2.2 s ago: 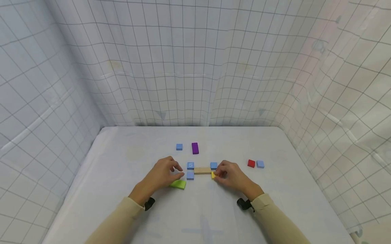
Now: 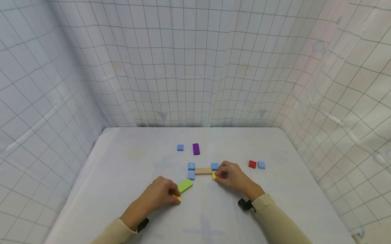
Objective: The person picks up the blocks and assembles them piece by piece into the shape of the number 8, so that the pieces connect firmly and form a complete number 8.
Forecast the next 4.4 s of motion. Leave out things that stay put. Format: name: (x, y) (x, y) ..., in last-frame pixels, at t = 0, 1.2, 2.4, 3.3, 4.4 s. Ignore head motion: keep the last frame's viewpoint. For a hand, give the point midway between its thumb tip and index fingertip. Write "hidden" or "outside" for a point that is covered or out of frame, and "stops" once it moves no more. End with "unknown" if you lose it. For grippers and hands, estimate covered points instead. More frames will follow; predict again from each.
yellow square block: (177, 198) (199, 197) (191, 184) stops
lime green rectangular block: (185, 186) hidden hidden hidden (176, 192)
left hand: (174, 201) (194, 198) (186, 186) (185, 186) (185, 176)

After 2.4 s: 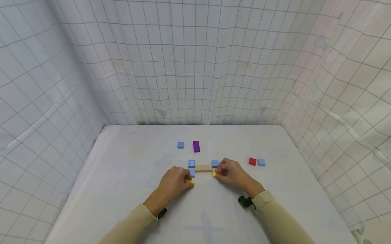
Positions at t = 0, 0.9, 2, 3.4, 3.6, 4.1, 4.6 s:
left hand: (186, 183) (185, 183) (185, 174) stops

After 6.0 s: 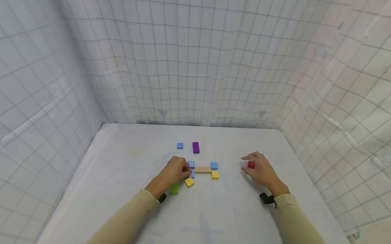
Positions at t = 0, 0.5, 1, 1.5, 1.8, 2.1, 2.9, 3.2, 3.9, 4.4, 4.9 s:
red square block: (251, 165) (251, 165) (251, 164) (250, 165) (249, 165) (247, 167) (240, 172) (237, 174) (230, 180) (228, 182) (225, 185)
right hand: (235, 165) (240, 165) (243, 166) (242, 166) (241, 166) (240, 168) (233, 173) (230, 175) (224, 181) (221, 183) (217, 185)

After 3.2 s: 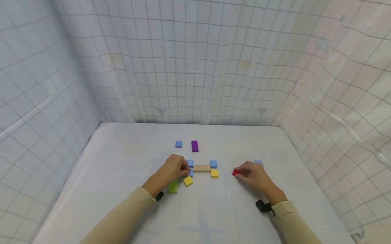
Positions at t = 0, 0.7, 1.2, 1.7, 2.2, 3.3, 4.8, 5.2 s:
red square block: (236, 172) (229, 178) (227, 181) (224, 183) (220, 184) (218, 183) stops
right hand: (229, 174) (223, 180) (220, 182) (216, 184) (214, 185) (212, 185) stops

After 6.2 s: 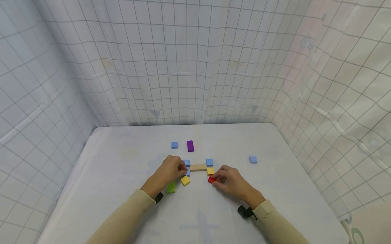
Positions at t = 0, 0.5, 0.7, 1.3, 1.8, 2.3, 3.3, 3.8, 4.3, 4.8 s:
lime green rectangular block: (171, 186) (171, 186) (171, 186) (171, 186) (171, 186) (171, 186) (172, 189) (173, 193) (176, 195) (183, 195)
left hand: (180, 172) (180, 172) (181, 172) (177, 170) (170, 178) (168, 185) (170, 189) (171, 194) (172, 200) (178, 200)

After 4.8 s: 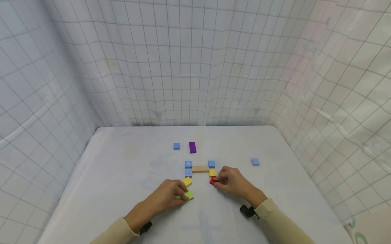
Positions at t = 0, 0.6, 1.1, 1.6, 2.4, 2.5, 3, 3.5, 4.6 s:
lime green rectangular block: (186, 196) (195, 195) (200, 194) (201, 192) (202, 188) (202, 187) (203, 185) stops
left hand: (181, 202) (189, 201) (195, 199) (196, 196) (197, 192) (197, 191) (197, 187) stops

